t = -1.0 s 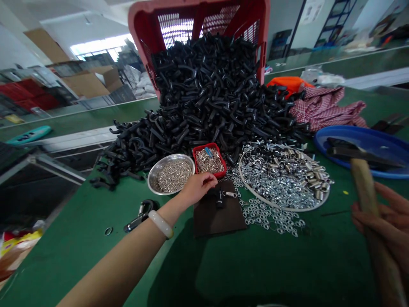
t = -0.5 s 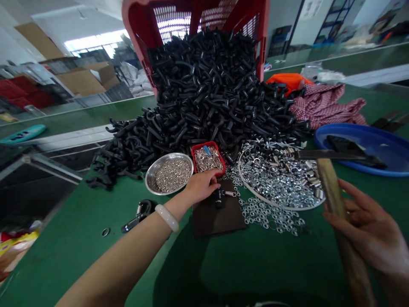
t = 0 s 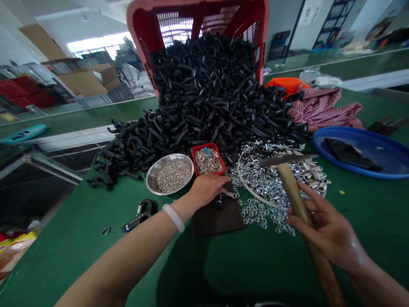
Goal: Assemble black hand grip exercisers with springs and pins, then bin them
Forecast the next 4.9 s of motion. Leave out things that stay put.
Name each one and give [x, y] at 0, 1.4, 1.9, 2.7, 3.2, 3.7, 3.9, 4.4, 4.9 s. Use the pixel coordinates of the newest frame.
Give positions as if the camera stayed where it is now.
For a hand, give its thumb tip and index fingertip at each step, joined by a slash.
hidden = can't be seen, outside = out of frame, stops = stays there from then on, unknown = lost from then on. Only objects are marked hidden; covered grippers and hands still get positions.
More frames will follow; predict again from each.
wooden-handled hammer: [298, 205] hidden hidden [330, 210] stops
black gripper handle with spring: [219, 198] [206, 184] [217, 189] [210, 196] [215, 193] [217, 195] [218, 196] [218, 197] [217, 202]
plain black gripper handle: hidden hidden [128, 177] [141, 188] [198, 192] [200, 183] [200, 182] [205, 191] [208, 196]
left hand: [226, 192]/[229, 178] [217, 192]/[203, 180] [158, 171]/[154, 173] [142, 182]/[153, 178] [201, 180]/[205, 183] [204, 176]/[209, 183] [204, 175]/[209, 184] [209, 186]/[214, 190] [211, 184]/[214, 195]

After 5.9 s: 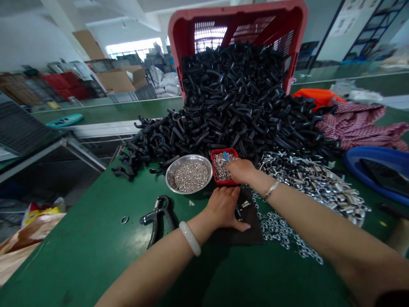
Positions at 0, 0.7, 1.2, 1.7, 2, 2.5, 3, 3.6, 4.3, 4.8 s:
wooden-handled hammer: [399, 232] [399, 232] [399, 232] [399, 232] [399, 232] [399, 232] [399, 232] [399, 232] [401, 264] [286, 235]
left hand: [252, 230]/[241, 189] [229, 174]/[226, 173] [228, 191]/[227, 186] [238, 198]/[234, 198] [238, 199]/[234, 199] [247, 235]/[237, 201] [242, 231]/[236, 192] [244, 230]/[236, 191] [245, 229]/[235, 192] [245, 230]/[232, 192]
right hand: [230, 173]/[229, 173] [233, 168]/[232, 170] [252, 195]/[248, 192] [259, 196]/[256, 188] [267, 189]/[264, 179] [255, 201]/[254, 200] [253, 200]/[253, 203] [252, 204]/[247, 200] [387, 260]/[393, 257] [315, 264]/[300, 229]

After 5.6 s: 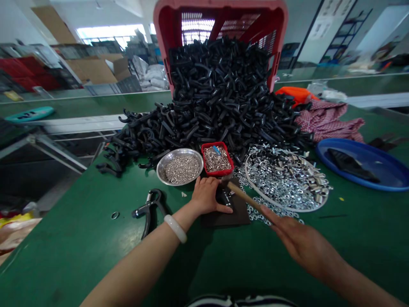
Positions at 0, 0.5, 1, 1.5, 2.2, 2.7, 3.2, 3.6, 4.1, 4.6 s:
wooden-handled hammer: [251, 200] [370, 223] [355, 219] stops
plain black gripper handle: hidden [212, 184] [213, 185] [212, 186] [208, 185] [208, 185] hidden hidden hidden [216, 207]
left hand: [232, 213]/[221, 182] [231, 209]/[224, 188] [226, 212]/[222, 190] [226, 213]/[221, 191] [240, 198]/[241, 191] [232, 181]/[230, 184] [236, 206]/[226, 179] [233, 216]/[223, 182] [230, 218]/[221, 187] [228, 183]/[221, 199]
right hand: [281, 226]/[268, 204] [365, 232]/[369, 220] [279, 203]/[272, 201] [252, 192]/[252, 196] [237, 196]/[238, 195] [234, 194]/[234, 185] [239, 188]/[238, 191] [238, 189]/[237, 191] [244, 200]/[234, 190] [238, 194]/[234, 192]

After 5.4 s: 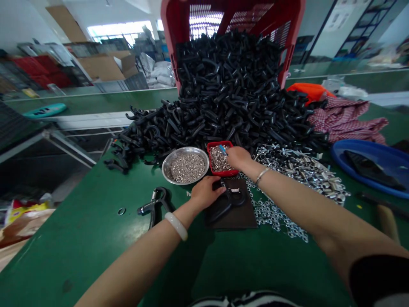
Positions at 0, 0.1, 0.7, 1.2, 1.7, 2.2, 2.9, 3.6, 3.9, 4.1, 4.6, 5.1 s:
small blue-handled tool: [223, 150] [221, 149] [249, 176] [247, 180] [253, 181] [247, 184] [246, 184] [244, 145] [225, 147] [219, 151] stops
left hand: [224, 188]/[219, 178] [224, 187]/[219, 178] [225, 188]/[220, 179] [225, 188]/[220, 179] [223, 187]/[220, 179] [223, 187]/[219, 179] [223, 187]/[219, 179] [223, 185]/[219, 175] [195, 176]/[193, 174] [192, 173]/[191, 172] [189, 171]/[188, 170] [191, 169]/[190, 169]
right hand: [227, 157]/[227, 158] [224, 156]/[224, 156] [237, 181]/[239, 180] [235, 187]/[235, 186] [235, 184]/[241, 182] [233, 187]/[238, 184] [232, 190]/[235, 187] [234, 154]/[236, 152] [223, 158]/[227, 157] [200, 168]/[200, 166] [196, 167]/[195, 167] [214, 166]/[213, 169]

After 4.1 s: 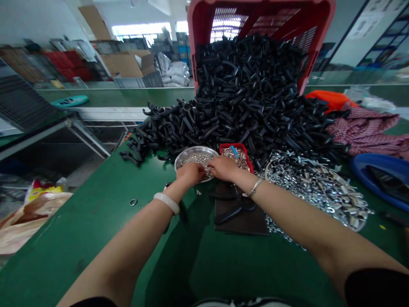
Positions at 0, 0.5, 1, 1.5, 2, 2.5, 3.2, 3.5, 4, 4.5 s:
left hand: [204, 173]/[203, 172] [201, 170]/[200, 169] [203, 169]/[202, 169] [197, 169]/[197, 168] [204, 174]/[203, 173] [209, 164]/[207, 166] [234, 170]/[233, 172] [216, 167]/[215, 168] [234, 193]/[234, 192] [242, 187]/[240, 192]
right hand: [213, 168]/[213, 167] [209, 167]/[207, 168] [227, 168]/[225, 171] [207, 171]/[206, 170] [209, 168]/[208, 170] [209, 165]/[208, 166] [241, 170]/[238, 171] [256, 192]/[252, 194] [257, 197]/[253, 197] [250, 191]/[245, 187]

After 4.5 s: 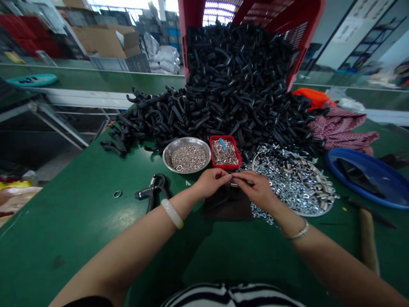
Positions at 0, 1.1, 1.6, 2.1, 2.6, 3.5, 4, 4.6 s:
wooden-handled hammer: [368, 235] [368, 235] [368, 235] [368, 235] [368, 235] [368, 235] [368, 235] [334, 210]
black gripper handle with spring: [228, 189] [226, 187] [223, 186] [220, 186] [222, 185] [229, 188] [228, 188] [231, 190]
left hand: [230, 177]/[229, 182] [216, 173]/[219, 172] [215, 182]/[214, 182] [214, 183]/[214, 183] [219, 184]/[221, 183] [225, 188]/[224, 188] [225, 188]/[228, 181] [226, 208]/[230, 188]
right hand: [238, 180]/[233, 177] [233, 186]/[228, 186] [232, 190]/[226, 186] [230, 190]/[226, 184] [231, 203]/[221, 187] [237, 206]/[229, 190] [304, 209]/[310, 190] [336, 251]/[343, 220]

